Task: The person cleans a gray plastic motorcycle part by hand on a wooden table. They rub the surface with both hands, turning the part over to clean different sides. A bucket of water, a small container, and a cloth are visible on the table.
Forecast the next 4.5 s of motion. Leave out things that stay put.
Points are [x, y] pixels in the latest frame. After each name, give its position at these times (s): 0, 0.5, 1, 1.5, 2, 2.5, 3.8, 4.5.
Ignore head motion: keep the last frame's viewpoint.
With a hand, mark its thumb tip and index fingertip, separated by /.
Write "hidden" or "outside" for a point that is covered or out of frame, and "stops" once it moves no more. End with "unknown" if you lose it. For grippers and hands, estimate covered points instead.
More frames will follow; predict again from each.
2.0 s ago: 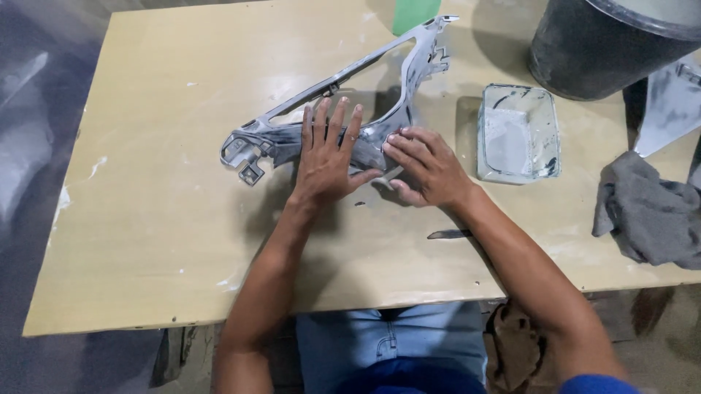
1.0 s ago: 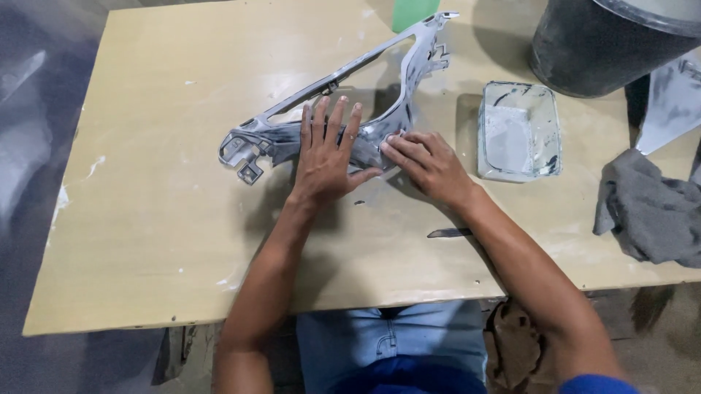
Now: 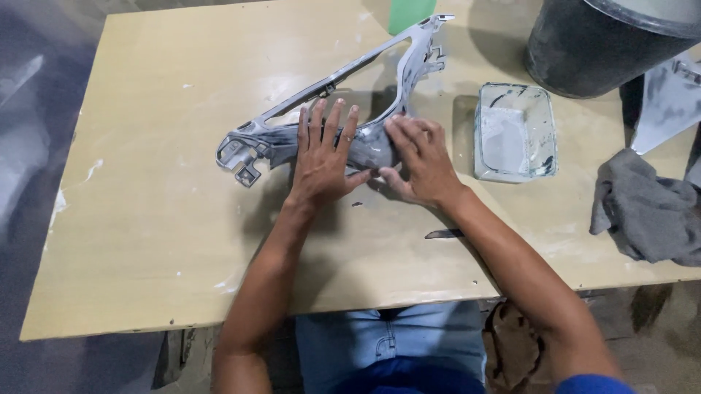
right hand: [379, 171]/[385, 124] [367, 174]/[366, 133] [383, 157]/[386, 115] [390, 149]/[395, 108] [395, 147]/[397, 106] [382, 160]/[390, 115] [373, 178]/[372, 134] [395, 155]/[394, 118]

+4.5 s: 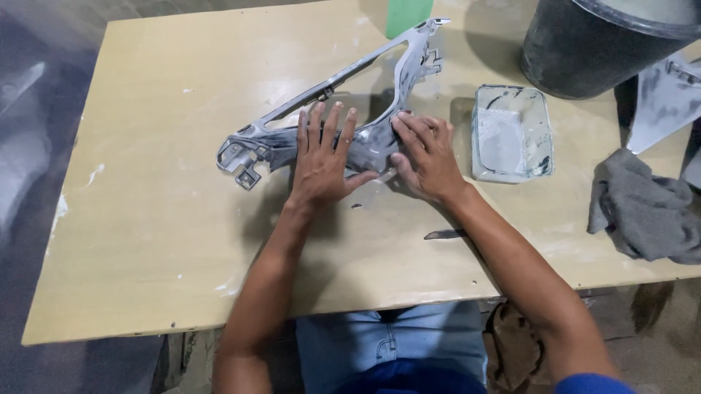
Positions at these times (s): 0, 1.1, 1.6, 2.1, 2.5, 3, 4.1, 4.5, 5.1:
right hand: [393, 156]/[391, 120] [386, 171]/[376, 143] [402, 158]/[391, 138] [401, 154]/[393, 137] [401, 156]/[396, 140] [384, 167]/[376, 161] [402, 145]/[395, 123] [386, 162]/[386, 124] [384, 162]/[373, 130]

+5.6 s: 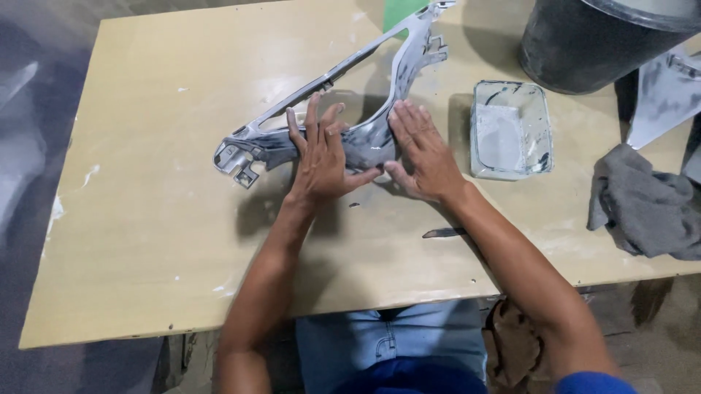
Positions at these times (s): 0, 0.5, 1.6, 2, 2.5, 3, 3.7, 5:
left hand: [379, 167]/[348, 128] [373, 175]/[348, 125] [376, 181]/[358, 120] [377, 180]/[356, 118] [374, 178]/[354, 119] [366, 181]/[351, 119] [375, 183]/[354, 117] [374, 181]/[355, 119]
right hand: [385, 164]/[387, 117] [376, 181]/[367, 141] [379, 173]/[371, 136] [380, 171]/[372, 133] [381, 164]/[376, 123] [376, 186]/[365, 146] [386, 168]/[381, 129] [386, 178]/[377, 147]

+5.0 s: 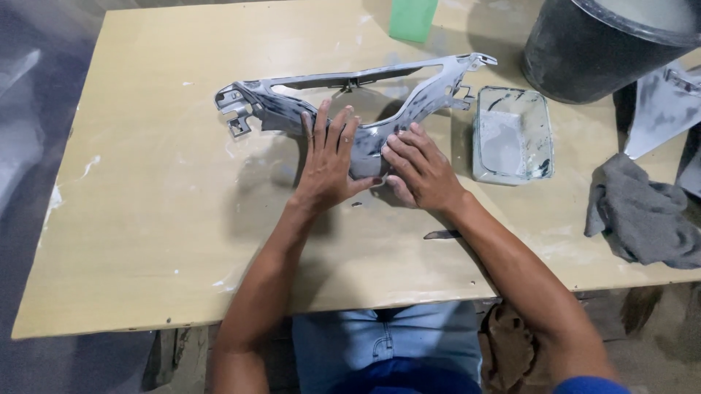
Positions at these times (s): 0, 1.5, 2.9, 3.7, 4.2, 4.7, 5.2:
right hand: [390, 177]/[382, 146] [382, 168]/[377, 130] [389, 175]/[380, 146] [387, 172]/[378, 142] [385, 184]/[376, 154] [391, 178]/[380, 151] [396, 160]/[387, 131]

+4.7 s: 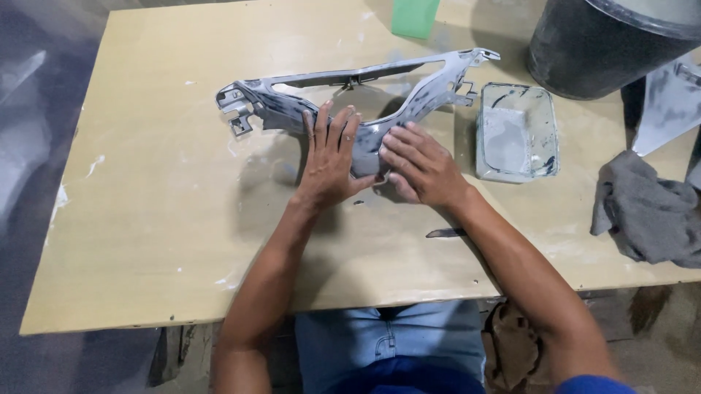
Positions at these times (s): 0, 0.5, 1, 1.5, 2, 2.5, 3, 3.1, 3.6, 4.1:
right hand: [391, 176]/[380, 149] [396, 159]/[387, 130] [392, 171]/[385, 140] [393, 182]/[385, 154] [394, 171]/[388, 140] [394, 166]/[387, 133] [379, 187]/[368, 149] [382, 177]/[370, 141] [378, 168]/[372, 126] [369, 185]/[359, 145]

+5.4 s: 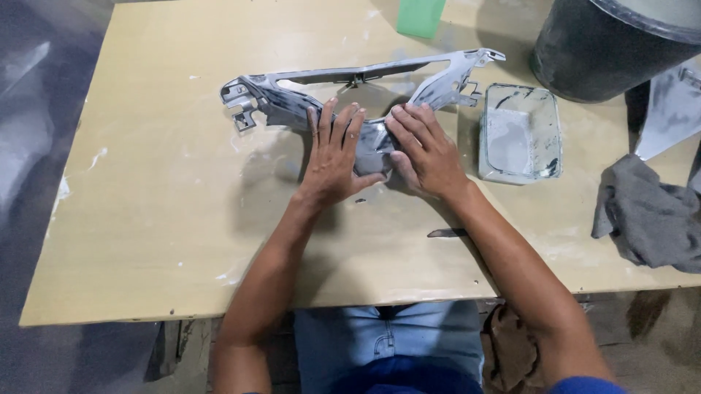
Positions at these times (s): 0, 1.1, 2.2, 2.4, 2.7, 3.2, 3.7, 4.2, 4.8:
right hand: [394, 154]/[386, 118] [402, 147]/[389, 123] [401, 158]/[386, 141] [398, 160]/[383, 145] [407, 140]/[394, 122] [394, 153]/[382, 137] [399, 147]/[389, 123] [396, 155]/[389, 132] [395, 158]/[389, 131]

